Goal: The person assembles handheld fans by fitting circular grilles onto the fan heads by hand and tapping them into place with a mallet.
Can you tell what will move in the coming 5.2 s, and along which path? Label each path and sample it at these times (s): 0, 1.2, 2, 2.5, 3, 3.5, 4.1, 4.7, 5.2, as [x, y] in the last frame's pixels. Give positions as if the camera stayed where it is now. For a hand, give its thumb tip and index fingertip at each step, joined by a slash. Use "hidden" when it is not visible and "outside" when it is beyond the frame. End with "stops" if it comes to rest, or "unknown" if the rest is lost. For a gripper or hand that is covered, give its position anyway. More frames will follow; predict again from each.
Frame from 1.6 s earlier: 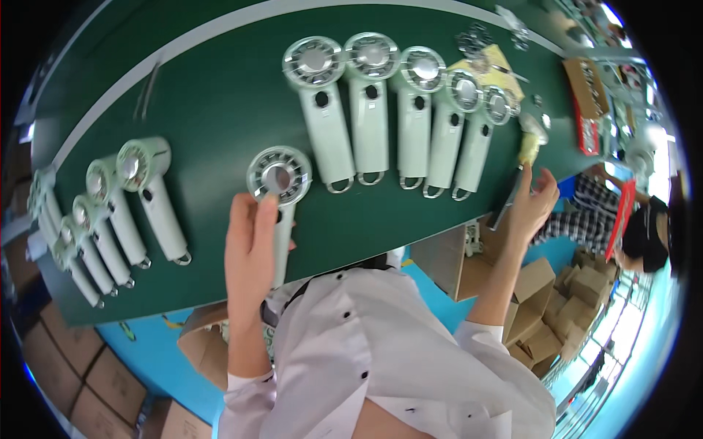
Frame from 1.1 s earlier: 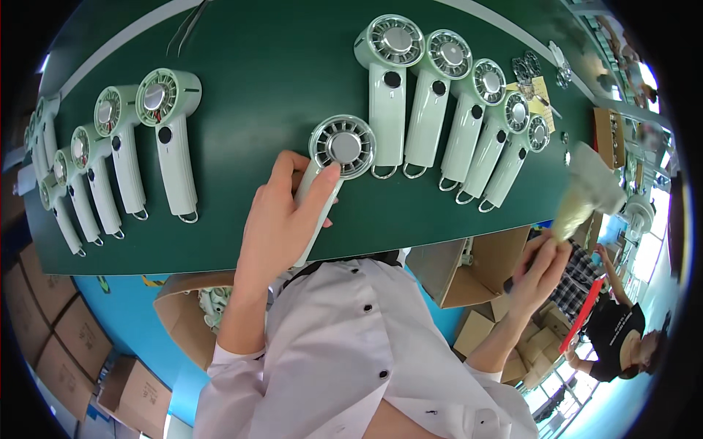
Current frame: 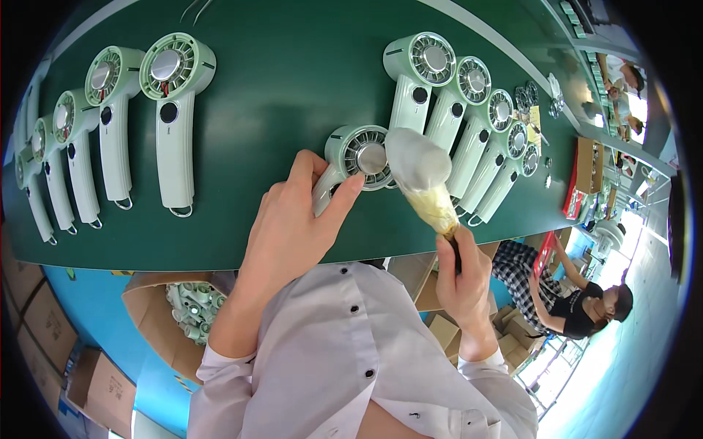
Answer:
mint green handheld fan: [333, 184] [335, 185] [334, 186] [333, 187] [338, 202] [347, 181] [328, 98] [371, 87] [371, 87]
mallet with wrapped head: [442, 217] [472, 201] [462, 230] [472, 230] [534, 221] [522, 211] [532, 210] stops
left hand: [358, 179]/[326, 185] [360, 183]/[329, 186] [354, 179]/[324, 187] [352, 177]/[322, 189] [322, 160]/[321, 175] [334, 143]/[342, 151] [350, 94]/[305, 87] [373, 104]/[335, 73] [196, 117]/[166, 120]
right hand: [445, 240]/[446, 229] [472, 227]/[470, 217] [460, 249]/[460, 241] [461, 247]/[465, 236] [528, 224]/[525, 215] [508, 214]/[514, 211] [522, 207]/[535, 207] [504, 178]/[512, 172] [526, 114]/[530, 110]

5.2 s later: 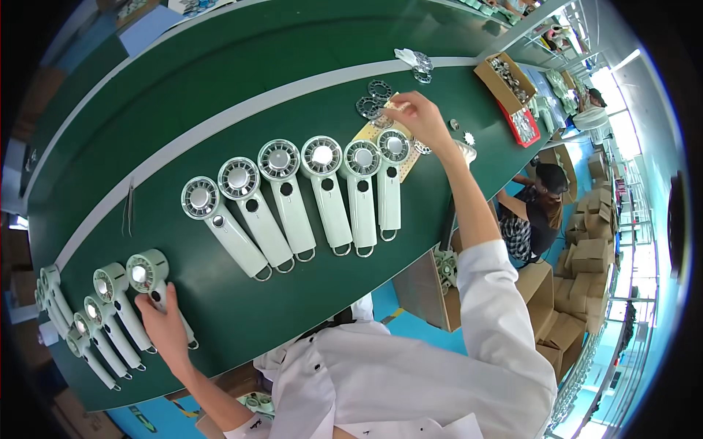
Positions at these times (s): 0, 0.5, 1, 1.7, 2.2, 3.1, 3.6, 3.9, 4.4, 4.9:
mint green handheld fan: [159, 297] [221, 316] [235, 308] [244, 313] [235, 313] stops
round chrome grille: [379, 89] [385, 82] [246, 269] [272, 316] [239, 302] stops
left hand: [166, 287]/[153, 294] [234, 310]/[213, 309] [251, 305]/[232, 302] [255, 309]/[233, 312] [245, 307]/[226, 313] [252, 309]/[230, 315] [244, 307]/[227, 313] stops
right hand: [390, 110]/[395, 100] [392, 79]/[387, 77] [254, 258]/[237, 244] [288, 309]/[257, 311] [238, 306]/[227, 299] [233, 303]/[232, 298] [241, 302]/[225, 299] [244, 307]/[222, 306] [253, 305]/[224, 303] [251, 307]/[221, 304]

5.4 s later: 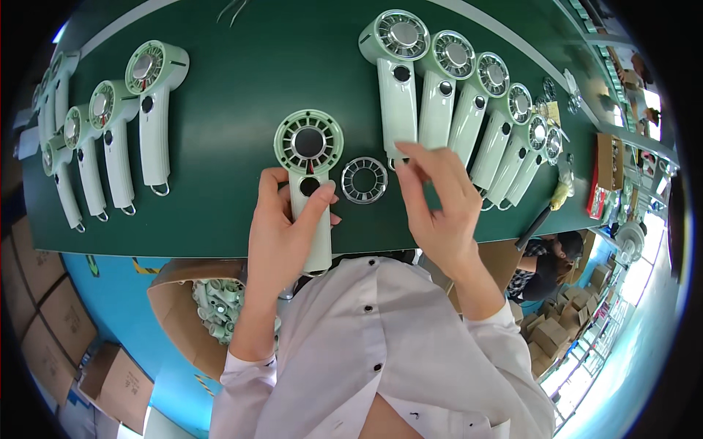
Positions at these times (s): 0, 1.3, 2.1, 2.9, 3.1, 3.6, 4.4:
mint green handheld fan: [310, 188] [327, 195] [330, 196] [328, 193] [328, 192] [328, 194] [336, 219]
round chrome grille: [364, 180] [405, 170] [364, 165] [362, 166] [362, 165] [362, 166] [382, 196]
left hand: [329, 184]/[304, 180] [358, 202]/[320, 184] [356, 206]/[323, 187] [340, 175]/[324, 190] [339, 174]/[324, 190] [347, 184]/[325, 192] [361, 217]/[339, 202]
right hand: [392, 178]/[398, 144] [421, 166]/[422, 137] [382, 164]/[387, 142] [379, 157]/[388, 148] [378, 155]/[387, 147] [376, 156]/[387, 147] [383, 231]/[385, 141]

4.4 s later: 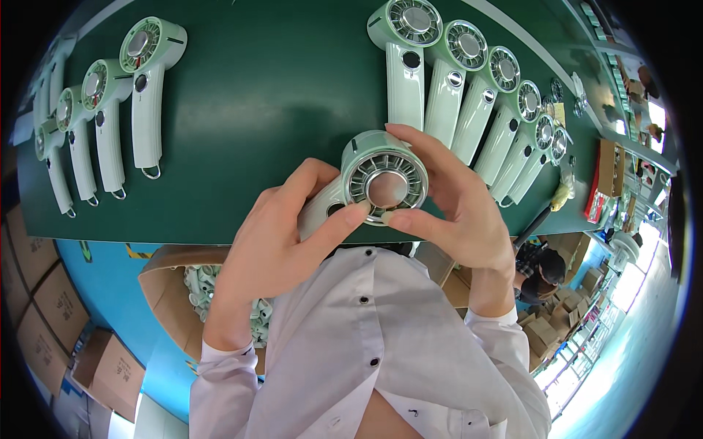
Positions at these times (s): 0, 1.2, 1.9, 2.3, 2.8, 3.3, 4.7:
mallet with wrapped head: [551, 209] [551, 209] [551, 209] [557, 222] [456, 219] [472, 207] [457, 194]
mint green handheld fan: [336, 209] [338, 221] [291, 190] [323, 182] [331, 182] stops
round chrome grille: [387, 187] [346, 195] [290, 152] [348, 146] [365, 149] stops
left hand: [363, 208]/[339, 191] [330, 214]/[321, 194] [289, 173]/[289, 160] [343, 165]/[321, 174] [355, 174]/[325, 177] stops
right hand: [386, 224]/[391, 129] [386, 211]/[378, 149] [547, 190]/[550, 185] [548, 224]/[548, 224] [454, 240]/[458, 221] [463, 230]/[466, 212] [459, 222]/[463, 213]

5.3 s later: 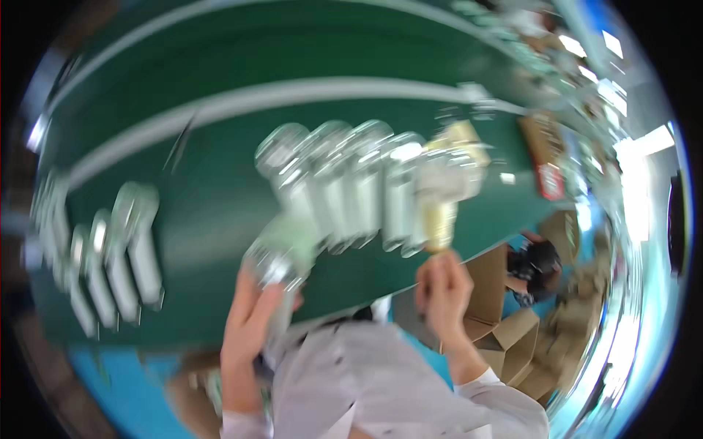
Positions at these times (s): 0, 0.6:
mallet with wrapped head: [439, 239] [471, 219]
mint green handheld fan: [275, 288] [206, 253]
round chrome grille: [270, 264] [197, 217]
left hand: [274, 279]/[274, 256] [223, 245]/[203, 234]
right hand: [437, 257]/[424, 250] [460, 235]/[472, 223]

